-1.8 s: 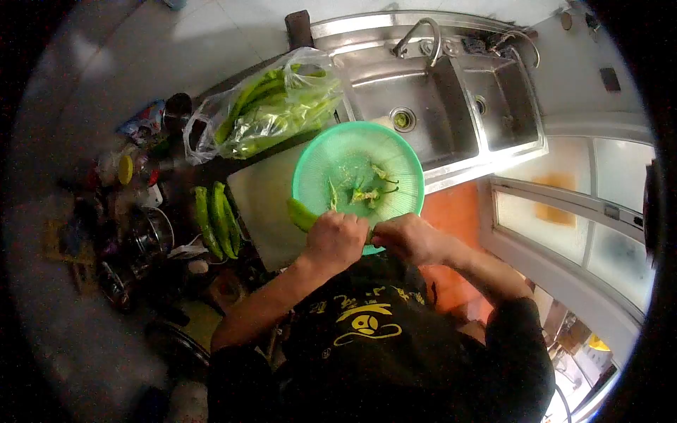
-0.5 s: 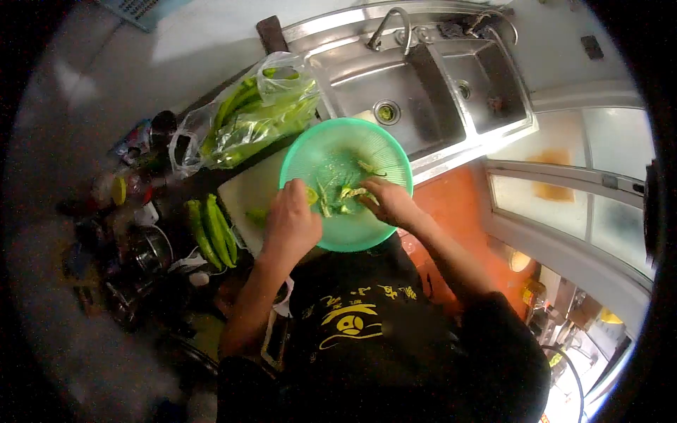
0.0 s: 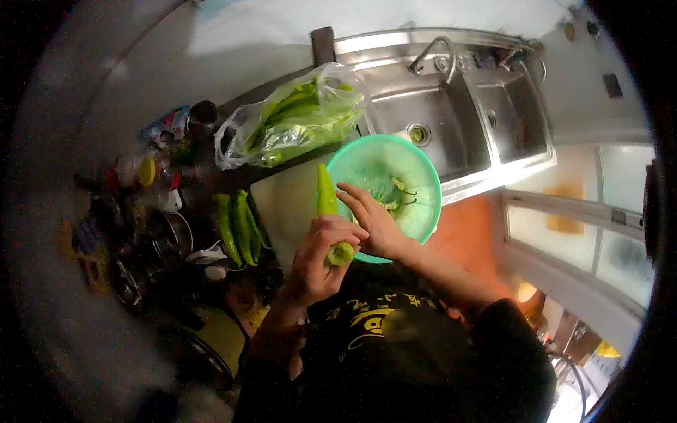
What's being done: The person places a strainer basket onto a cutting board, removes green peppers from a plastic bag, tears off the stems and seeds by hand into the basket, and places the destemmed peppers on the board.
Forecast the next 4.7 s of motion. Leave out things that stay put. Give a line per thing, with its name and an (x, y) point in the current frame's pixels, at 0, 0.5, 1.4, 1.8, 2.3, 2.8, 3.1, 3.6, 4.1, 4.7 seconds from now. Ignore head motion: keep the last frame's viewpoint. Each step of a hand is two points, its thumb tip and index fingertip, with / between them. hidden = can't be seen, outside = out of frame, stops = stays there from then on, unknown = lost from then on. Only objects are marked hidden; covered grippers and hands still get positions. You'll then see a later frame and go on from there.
long green pepper: (329, 206) (237, 214) (221, 232) hidden hidden hidden hidden hidden hidden hidden
long green pepper: hidden hidden (287, 120) (261, 103) (253, 154) (301, 230) (318, 240) (331, 241) (313, 213) (254, 206)
left hand: (355, 248)/(354, 239) (240, 187)/(222, 184) (277, 161)/(269, 141) (245, 138)/(229, 128) (280, 169)/(264, 139) (360, 227)/(355, 213) (374, 247)/(370, 238) (390, 235)/(388, 228) (364, 211)/(357, 200) (268, 189)/(252, 193)
right hand: (347, 233)/(343, 192) (329, 178)/(317, 160) (303, 130)/(304, 112) (308, 109)/(292, 94) (303, 210)/(291, 185) (383, 230)/(388, 223) (398, 245)/(395, 241) (403, 235)/(403, 231) (415, 212)/(416, 205) (389, 194)/(385, 183)

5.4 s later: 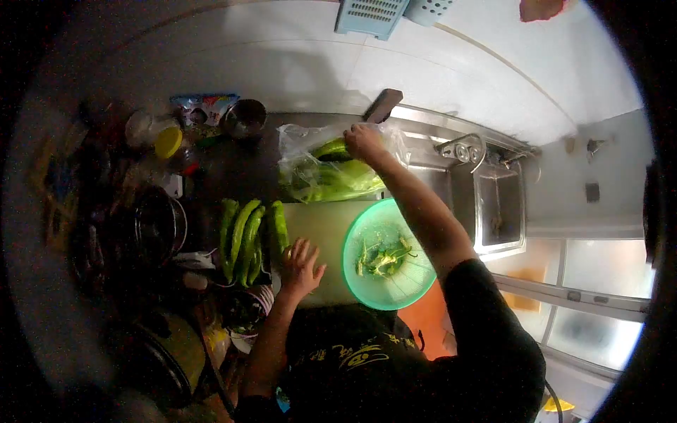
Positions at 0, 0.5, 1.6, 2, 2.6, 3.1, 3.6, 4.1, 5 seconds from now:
long green pepper: (279, 231) (259, 226) (301, 245) stops
long green pepper: (332, 148) (398, 151) (386, 274) (399, 270) (388, 247) (440, 249) (440, 261) (450, 262) (432, 267)
left hand: (314, 264)/(310, 245) (267, 254)/(267, 234) (406, 279)/(413, 269) (400, 276)/(406, 264) (403, 245)/(398, 237) (467, 237)/(461, 206) (441, 238)/(441, 228) (446, 269)/(449, 258) (411, 245)/(414, 239)
right hand: (351, 143)/(349, 136) (447, 167)/(442, 143) (424, 289)/(423, 283) (413, 282)/(413, 279) (425, 265)/(426, 262) (417, 271)/(412, 249) (440, 281)/(440, 272) (444, 280)/(448, 267) (439, 286)/(439, 275)

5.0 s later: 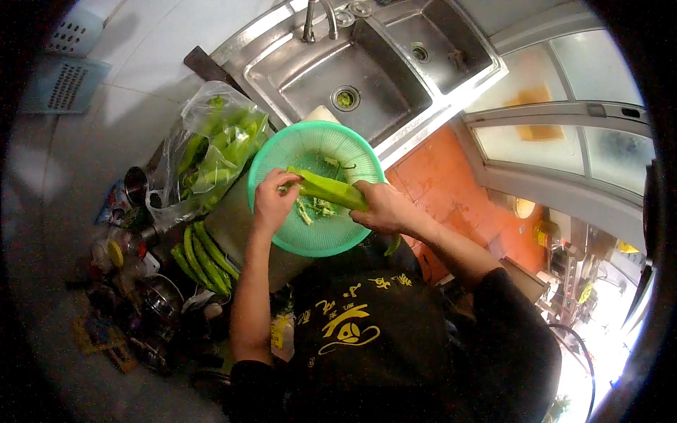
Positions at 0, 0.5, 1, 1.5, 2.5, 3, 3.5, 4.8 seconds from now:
long green pepper: (338, 194) (345, 192) (361, 171) (347, 175) (345, 175) (341, 174) (356, 166) (249, 212)
left hand: (296, 188)/(298, 177) (306, 196)/(304, 191) (294, 190)/(294, 183) (315, 176)/(311, 165) (309, 180)/(309, 169) (315, 182)/(309, 176) (289, 185)/(285, 185) (252, 235)/(255, 224)
right hand: (355, 214)/(356, 195) (363, 208)/(360, 186) (383, 189)/(379, 167) (369, 199)/(365, 173) (368, 194)/(361, 166) (363, 195)/(358, 167) (374, 189)/(372, 159) (304, 254)/(285, 239)

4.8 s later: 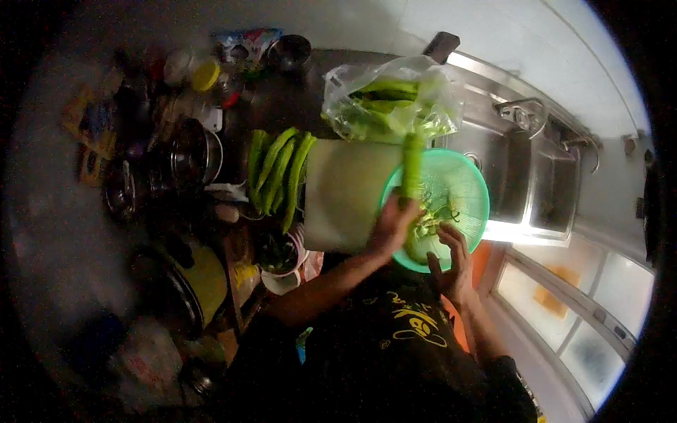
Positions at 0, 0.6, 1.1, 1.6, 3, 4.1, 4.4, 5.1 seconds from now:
long green pepper: (410, 180) (292, 152) (292, 160) (292, 160) (292, 160) (292, 160) hidden hidden
long green pepper: hidden (370, 96) (392, 89) (464, 171) (393, 211) (261, 153) (285, 144) hidden
clear plastic bag of peppers: (389, 104) (389, 104) (390, 108) (403, 108) stops
left hand: (414, 201)/(412, 194) (293, 171)/(278, 155) (358, 108)/(351, 97) (465, 168)/(456, 156) (413, 215)/(411, 208) (267, 140)/(259, 127) (352, 166)/(357, 152) (487, 174)/(515, 128)
right hand: (433, 252)/(442, 230) (384, 95)/(382, 90) (417, 96)/(411, 86) (460, 235)/(459, 203) (485, 248)/(484, 248) (448, 157)/(446, 143) (362, 113)/(362, 108) (484, 170)/(501, 143)

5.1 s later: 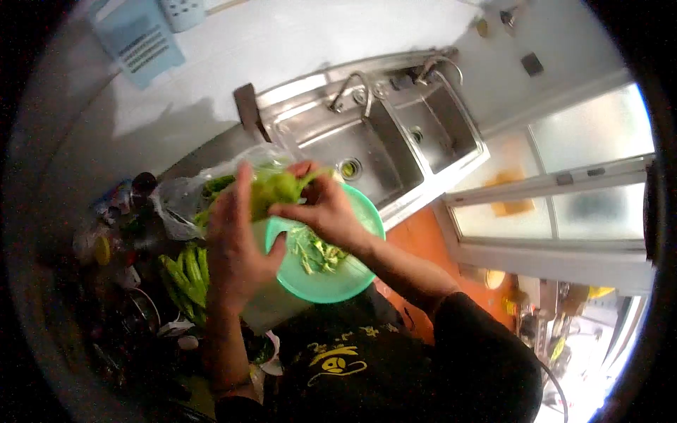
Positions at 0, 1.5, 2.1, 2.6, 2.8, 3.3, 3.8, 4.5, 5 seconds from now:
long green pepper: (264, 194) (261, 270) (328, 249) (364, 255) (370, 257) (367, 243) (361, 246) (357, 252) (358, 252)
left hand: (275, 218)/(257, 171) (288, 259)/(284, 253) (348, 217)/(321, 184) (332, 231)/(330, 221) (335, 236)/(331, 228) (342, 229)/(335, 224) (333, 246)/(328, 240) (339, 257)/(337, 250) (346, 255)/(346, 246)
right hand: (276, 213)/(283, 175) (367, 239)/(366, 237) (331, 285)/(313, 260) (380, 268)/(369, 272) (383, 272)/(372, 275) (382, 267)/(383, 250) (381, 267)/(381, 248) (380, 271)/(379, 256) (373, 267)/(373, 248)

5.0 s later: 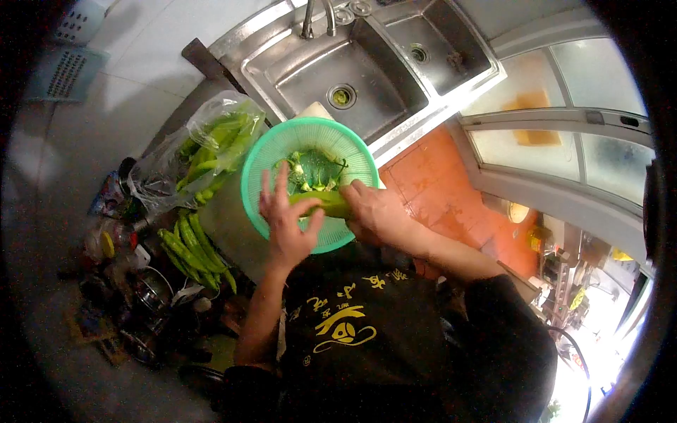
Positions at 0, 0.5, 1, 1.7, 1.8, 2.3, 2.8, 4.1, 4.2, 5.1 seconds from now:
long green pepper: (331, 204) (327, 198) (338, 193) (346, 156) (344, 163) (346, 180) (235, 239) (178, 267) stops
long green pepper: hidden hidden hidden hidden hidden hidden hidden (195, 174) (202, 175) (221, 259)
clear plastic bag of peppers: (203, 151) (203, 151) (203, 151) (203, 151) (203, 151) (203, 151) (203, 151) (177, 184) (182, 188) (199, 183)
left hand: (314, 211)/(314, 200) (290, 216)/(297, 199) (305, 213)/(304, 205) (286, 212)/(283, 207) (285, 209)/(282, 201) (289, 221)/(287, 217) (236, 251)/(224, 234) (184, 231)/(172, 224) (190, 227)/(179, 219) (270, 239)/(247, 233)
right hand: (353, 219)/(350, 196) (366, 204)/(354, 180) (369, 199)/(358, 176) (375, 176)/(367, 147) (366, 185)/(356, 152) (372, 188)/(348, 177) (277, 263)/(256, 239) (211, 160)/(206, 153) (215, 153)/(213, 143) (301, 194)/(288, 157)

